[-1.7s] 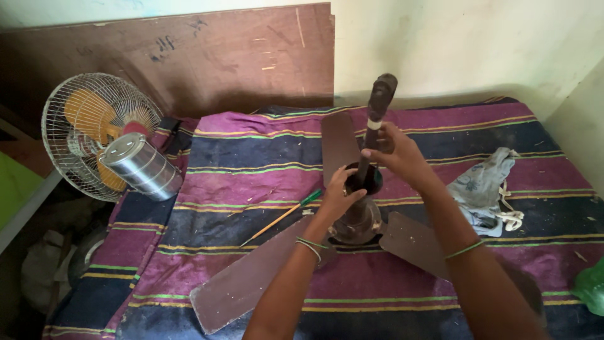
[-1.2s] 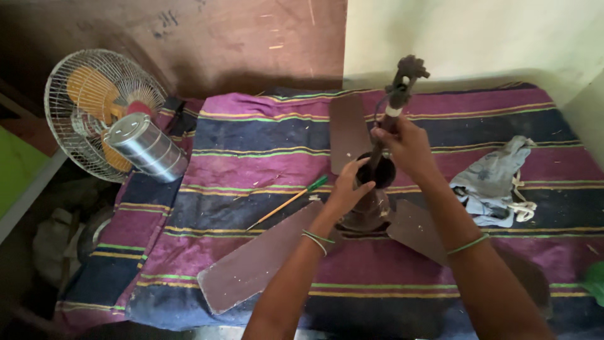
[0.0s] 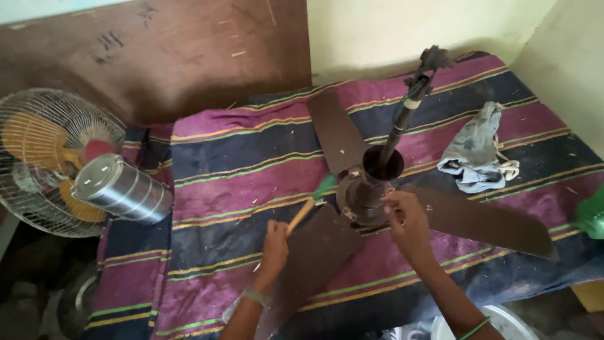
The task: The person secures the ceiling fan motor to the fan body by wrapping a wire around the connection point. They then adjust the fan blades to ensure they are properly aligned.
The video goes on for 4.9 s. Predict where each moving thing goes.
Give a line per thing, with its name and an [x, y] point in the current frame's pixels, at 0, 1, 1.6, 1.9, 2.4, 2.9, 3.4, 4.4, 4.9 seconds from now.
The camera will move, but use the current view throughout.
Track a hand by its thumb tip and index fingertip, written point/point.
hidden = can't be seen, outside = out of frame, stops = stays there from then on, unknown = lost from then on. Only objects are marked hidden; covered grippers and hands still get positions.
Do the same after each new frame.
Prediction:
brown three-blade ceiling fan: [366, 196] [376, 198] [374, 195] [376, 194] [373, 196] [378, 192] [378, 192] [380, 198] [380, 198]
long green-handled screwdriver: [302, 213] [422, 248] [465, 242] [466, 236] [498, 204] [479, 198] [464, 188] stops
left hand: [282, 235]/[286, 231] [354, 246]/[335, 220] [317, 256]/[329, 229] [330, 254]/[334, 225] [412, 220]/[405, 202] [412, 236]/[395, 209] [346, 227]/[328, 211] [388, 193]/[366, 174] [387, 194]/[365, 177]
right hand: [386, 209]/[384, 200] [434, 257]/[436, 253] [467, 244]/[464, 219] [462, 241]/[465, 232] [496, 208]/[491, 204] [476, 201]/[473, 197] [415, 182]/[413, 174] [393, 180]/[384, 186] [388, 179]/[378, 181]

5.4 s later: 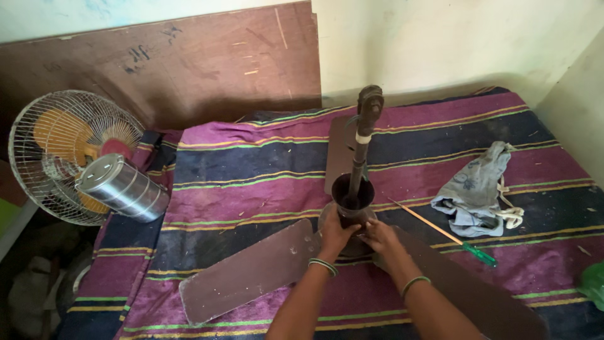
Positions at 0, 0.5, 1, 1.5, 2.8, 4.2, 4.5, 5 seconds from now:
brown three-blade ceiling fan: [351, 226] [350, 223] [349, 224] [348, 222] [349, 221] [343, 237] stops
left hand: [361, 226]/[342, 202] [358, 225]/[339, 201] [363, 218]/[345, 200] [363, 221]/[343, 199] [359, 225]/[335, 202] [296, 285]/[280, 256] [295, 287]/[278, 258] [288, 291]/[285, 292]
right hand: [366, 215]/[362, 214] [354, 222]/[356, 206] [366, 223]/[363, 223] [369, 214]/[364, 212] [366, 219]/[368, 200] [375, 274]/[395, 243] [376, 275]/[396, 245] [392, 289]/[388, 274]

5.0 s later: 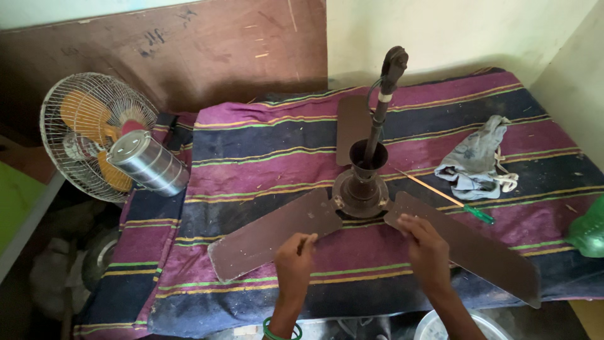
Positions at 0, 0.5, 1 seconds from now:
left hand: [313, 238]/[310, 240] [312, 241]/[309, 227] [325, 243]/[292, 213]
right hand: [406, 230]/[402, 218] [405, 236]/[408, 216] [400, 239]/[436, 207]

